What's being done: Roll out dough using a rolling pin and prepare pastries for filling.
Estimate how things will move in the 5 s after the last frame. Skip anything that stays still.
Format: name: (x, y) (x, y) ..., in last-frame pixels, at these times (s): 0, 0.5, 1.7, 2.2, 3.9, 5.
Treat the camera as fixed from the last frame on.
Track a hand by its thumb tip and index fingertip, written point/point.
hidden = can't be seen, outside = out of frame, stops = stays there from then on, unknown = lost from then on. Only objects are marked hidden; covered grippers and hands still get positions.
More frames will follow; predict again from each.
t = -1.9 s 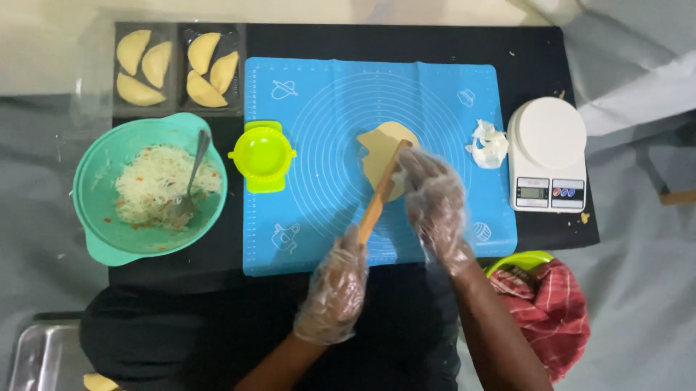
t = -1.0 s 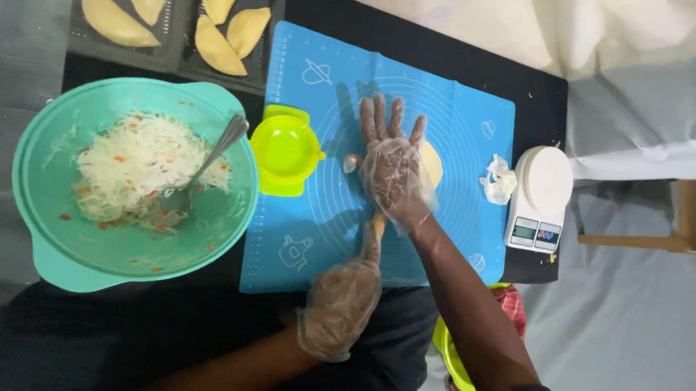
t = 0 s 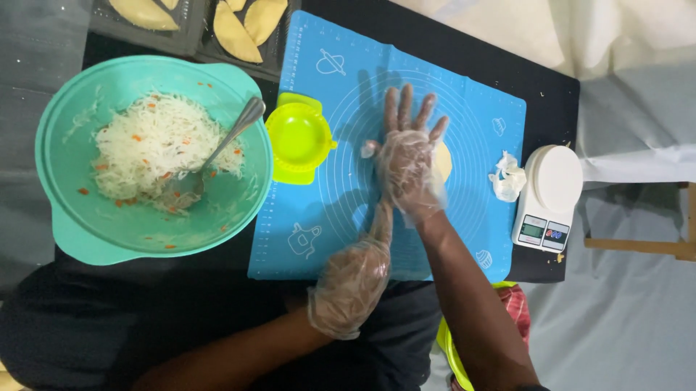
wooden rolling pin: (388, 201) (376, 184) (386, 197) (386, 197) (386, 197) (420, 215)
red checked cloth: (517, 313) (517, 313) (558, 389) (521, 387) (529, 346) (529, 346)
lime green bowl: (474, 331) (474, 331) (474, 331) (490, 328) (519, 331) (519, 331)
lump of yellow dough: hidden hidden (514, 324) (514, 324) (504, 307) (489, 303)
left hand: (378, 248)/(370, 223) (376, 252)/(372, 207) (512, 352)/(527, 329) (456, 290)/(464, 280) (475, 289)/(500, 273) (464, 176)/(484, 144)
right hand: (360, 139)/(393, 89) (426, 284)/(414, 267) outside outside (547, 342)/(552, 342) (456, 254)/(464, 217)

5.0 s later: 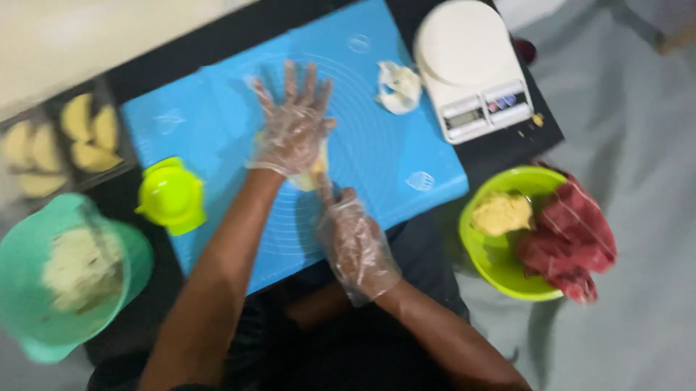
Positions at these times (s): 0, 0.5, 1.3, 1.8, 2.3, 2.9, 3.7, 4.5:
wooden rolling pin: (322, 182) (342, 170) (325, 157) (326, 164) (328, 179) (329, 176) (362, 162) (352, 140)
left hand: (335, 121)/(330, 79) (382, 97)/(385, 54) (349, 80)/(337, 34) (338, 58)/(343, 22) (355, 109)/(347, 58) (354, 101)/(351, 49) (398, 101)/(396, 50) (338, 75)/(328, 28)
right hand: (344, 206)/(323, 171) (366, 203)/(361, 171) (363, 165)/(347, 152) (342, 208)/(341, 181) (346, 221)/(333, 196) (336, 215)/(342, 185) (375, 193)/(375, 182) (371, 164)/(365, 127)

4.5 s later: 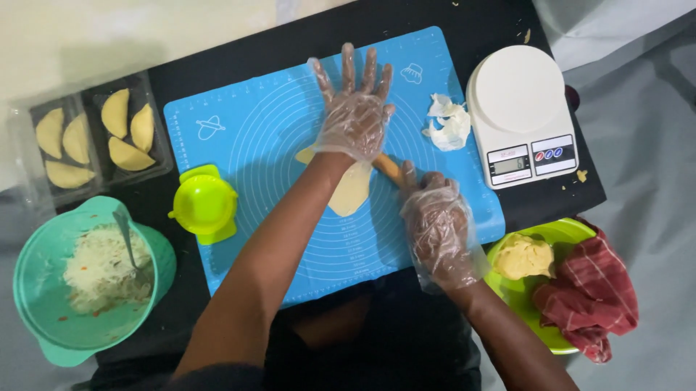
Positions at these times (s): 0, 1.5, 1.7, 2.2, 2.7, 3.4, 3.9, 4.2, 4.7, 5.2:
wooden rolling pin: (391, 171) (361, 195) (357, 201) (343, 213) (322, 229) (383, 177) (340, 223) (315, 242) (343, 230) (336, 232)
left hand: (393, 109)/(391, 62) (294, 178)/(311, 148) (284, 186)/(305, 155) (264, 204)/(295, 172) (252, 219)/(282, 186) (340, 171)/(350, 141) (296, 215)/(314, 186) (272, 236)/(284, 201) (367, 306)/(367, 283) (346, 290)/(363, 288)
right hand: (410, 199)/(410, 162) (368, 213)/(377, 194) (370, 219)/(377, 203) (362, 236)/(368, 218) (343, 244)/(353, 245) (400, 200)/(397, 175) (360, 243)/(363, 230) (325, 262)/(337, 249) (342, 248)/(347, 222) (300, 168)/(286, 130)

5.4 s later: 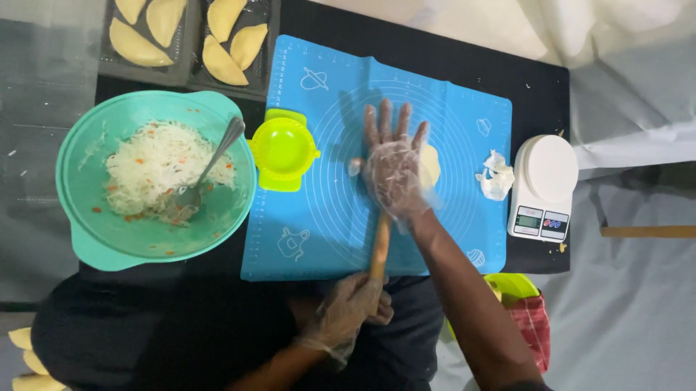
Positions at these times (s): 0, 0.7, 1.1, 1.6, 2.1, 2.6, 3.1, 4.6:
wooden rolling pin: (384, 223) (402, 221) (378, 228) (395, 235) (413, 233) (430, 236) (415, 244) (422, 239)
left hand: (380, 278)/(389, 284) (399, 287)/(400, 291) (381, 279)/(384, 282) (384, 291)/(379, 298) (405, 283)/(404, 290) (428, 293)/(424, 297) (415, 287)/(412, 295) (433, 290)/(427, 295)
right hand: (346, 154)/(371, 106) (396, 143)/(418, 102) (333, 153)/(363, 102) (380, 144)/(411, 98) (383, 157)/(411, 110) (434, 165)/(471, 136) (389, 159)/(419, 119) (401, 171)/(457, 124)

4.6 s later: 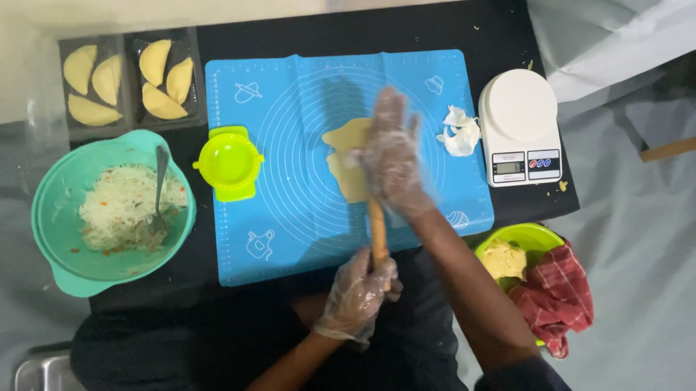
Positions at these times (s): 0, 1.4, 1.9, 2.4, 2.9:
wooden rolling pin: (376, 213) (416, 182) (444, 157) (438, 153) hidden
lime green dumpling mold: (229, 163) (229, 163) (229, 163) (297, 187) (312, 219)
left hand: (391, 260)/(392, 266) (453, 129)/(462, 90) (300, 152)/(253, 110) (300, 210)/(287, 146) (337, 171)/(341, 144)
right hand: (351, 153)/(383, 93) (426, 207)/(434, 179) (434, 183)/(461, 176) (432, 189)/(460, 171) (377, 121)/(390, 115)

